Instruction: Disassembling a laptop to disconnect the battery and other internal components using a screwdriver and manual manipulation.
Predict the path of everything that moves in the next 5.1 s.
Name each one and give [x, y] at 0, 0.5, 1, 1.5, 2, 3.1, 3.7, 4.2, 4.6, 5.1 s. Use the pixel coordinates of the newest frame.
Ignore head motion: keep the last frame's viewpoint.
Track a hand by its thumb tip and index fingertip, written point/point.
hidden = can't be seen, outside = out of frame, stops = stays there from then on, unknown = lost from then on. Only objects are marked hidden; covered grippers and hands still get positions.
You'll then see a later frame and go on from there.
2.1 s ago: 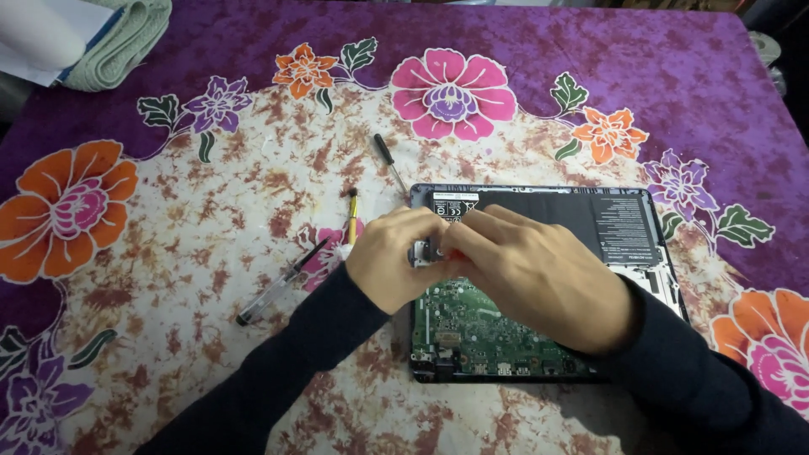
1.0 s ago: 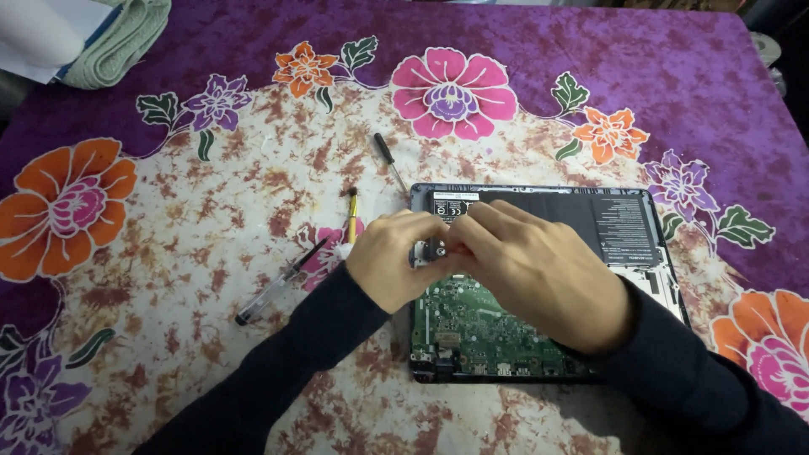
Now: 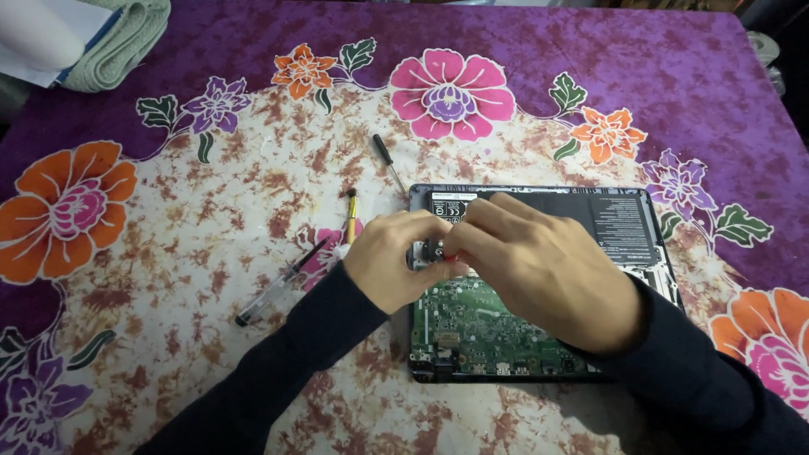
red-handled screwdriver: [451, 257] [474, 238] [474, 241] [551, 228] [616, 263] [602, 275] [607, 271] [661, 270] [685, 273] [707, 286]
left hand: [473, 270]/[453, 246] [449, 268]/[445, 253] [453, 248]/[457, 236] [460, 248]/[468, 236] [521, 279]/[522, 272] [526, 280]/[523, 264] [536, 264]/[528, 253] [537, 256]/[529, 258] [541, 290]/[537, 272] [543, 292]/[543, 274]
right hand: [470, 245]/[464, 248] [476, 241]/[487, 235] [473, 244]/[488, 238] [550, 225]/[573, 228] [633, 261]/[615, 254] [618, 277]/[597, 270] [612, 276]/[592, 265] [664, 274]/[641, 271] [689, 277]/[689, 277] [694, 291]/[700, 288]

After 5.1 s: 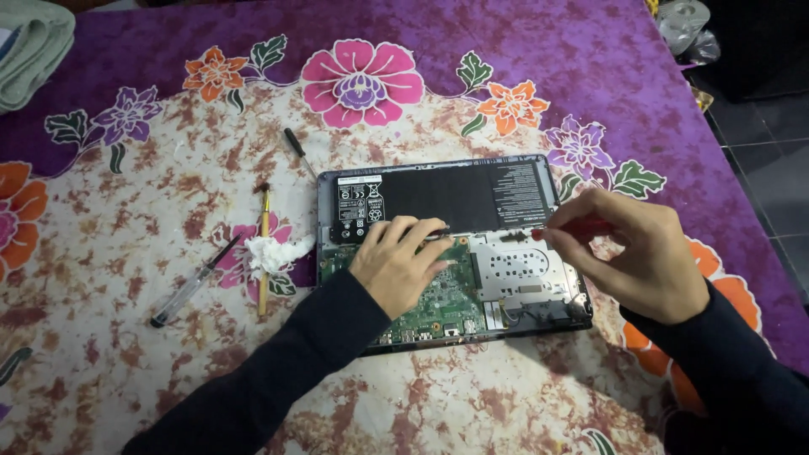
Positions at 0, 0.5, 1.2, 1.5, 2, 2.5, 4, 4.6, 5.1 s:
red-handled screwdriver: [556, 233] [557, 307] [548, 305] [546, 305] hidden hidden [527, 306] [532, 303] [536, 301]
left hand: [445, 261]/[445, 244] [444, 265]/[449, 240] [443, 264]/[448, 242] [441, 263]/[448, 242] [441, 262]/[447, 244] [538, 324]/[560, 254] [528, 317]/[531, 306] stops
right hand: [546, 239]/[551, 236] [531, 312]/[534, 306] [529, 314]/[530, 310] [530, 314]/[533, 311] [527, 336]/[526, 332] [544, 336]/[508, 322] [556, 325]/[510, 298] [547, 313]/[515, 289] [548, 312]/[512, 282]

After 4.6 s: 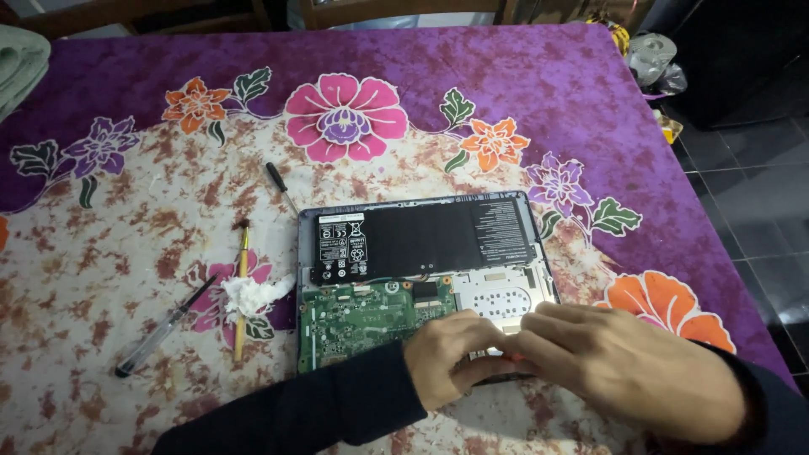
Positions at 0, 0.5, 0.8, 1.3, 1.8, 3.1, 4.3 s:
right hand: [529, 369]/[497, 342] [530, 367]/[493, 334] [531, 382]/[524, 371] [522, 368]/[516, 356] [542, 375]/[486, 333] [531, 381]/[529, 378] [536, 381]/[485, 330]

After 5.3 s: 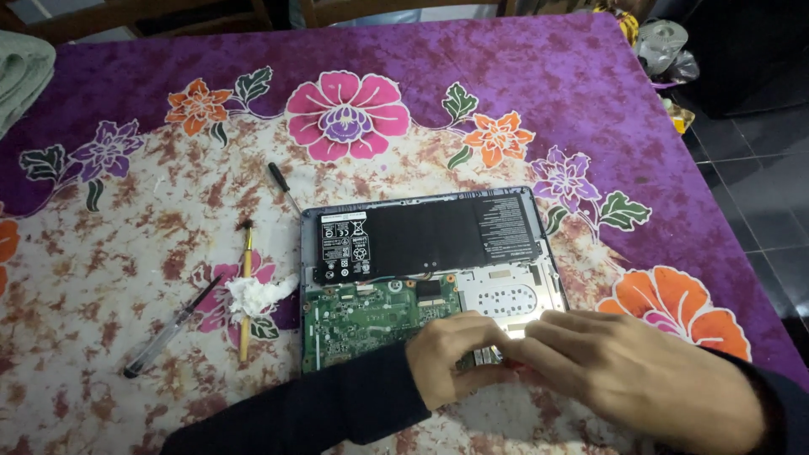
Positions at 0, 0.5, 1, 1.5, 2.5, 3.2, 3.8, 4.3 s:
red-handled screwdriver: [512, 363] [531, 355] [525, 364] [523, 366] hidden hidden [546, 336] [516, 358]
left hand: [517, 378]/[518, 361] [514, 370]/[527, 354] [511, 369]/[520, 357] [511, 371]/[521, 359] [511, 378]/[515, 359] [515, 385]/[517, 350] [504, 344]/[505, 336] [482, 349]/[508, 356]
right hand: [542, 374]/[497, 336] [541, 388]/[523, 373] [569, 375]/[516, 367] [535, 388]/[499, 339] [541, 378]/[493, 333] [543, 383]/[506, 347] [567, 348]/[560, 331] [531, 374]/[533, 368]

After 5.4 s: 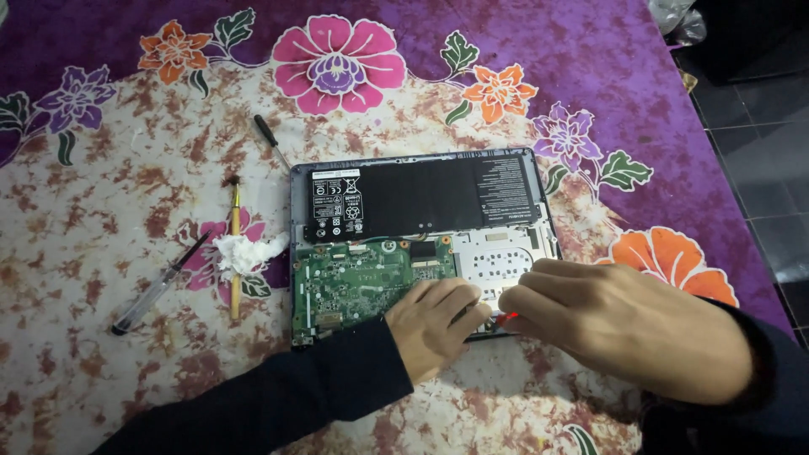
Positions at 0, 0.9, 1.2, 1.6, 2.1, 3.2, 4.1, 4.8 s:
red-handled screwdriver: [509, 317] [518, 317] [517, 302] [467, 255] [458, 221] [392, 242] [332, 321] hidden
left hand: [453, 324]/[479, 311] [491, 332]/[476, 317] [491, 319]/[472, 311] [431, 247]/[423, 254] [396, 248]/[395, 244] [361, 263]/[377, 212] [326, 327]/[331, 316] [366, 337]/[352, 306]
right hand: [512, 332]/[539, 328] [511, 328]/[549, 323] [513, 308]/[544, 300] [460, 257]/[466, 252] [469, 209]/[469, 216] [380, 251]/[373, 230] [325, 340]/[307, 316] [327, 326]/[341, 340]

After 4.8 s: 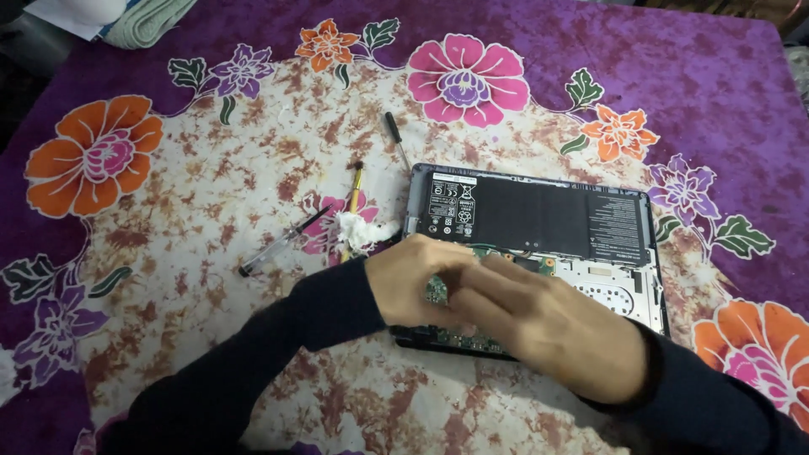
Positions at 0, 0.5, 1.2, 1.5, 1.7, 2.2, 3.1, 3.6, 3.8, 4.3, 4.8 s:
left hand: [477, 332]/[468, 301] [470, 329]/[477, 319] [458, 345]/[467, 327] [455, 348]/[458, 321] [452, 340]/[447, 316] [454, 341]/[469, 315] [453, 354]/[453, 315] [464, 347]/[459, 312] [459, 338]/[443, 305] [459, 348]/[454, 312] [457, 346]/[458, 314]
right hand: [473, 310]/[476, 327] [466, 309]/[472, 315] [459, 354]/[478, 363] [460, 328]/[464, 330] [462, 339]/[433, 320] [466, 334]/[459, 345] [451, 337]/[458, 330] [471, 335]/[432, 317] [461, 334]/[470, 342] [462, 333]/[437, 322] [468, 320]/[463, 331]

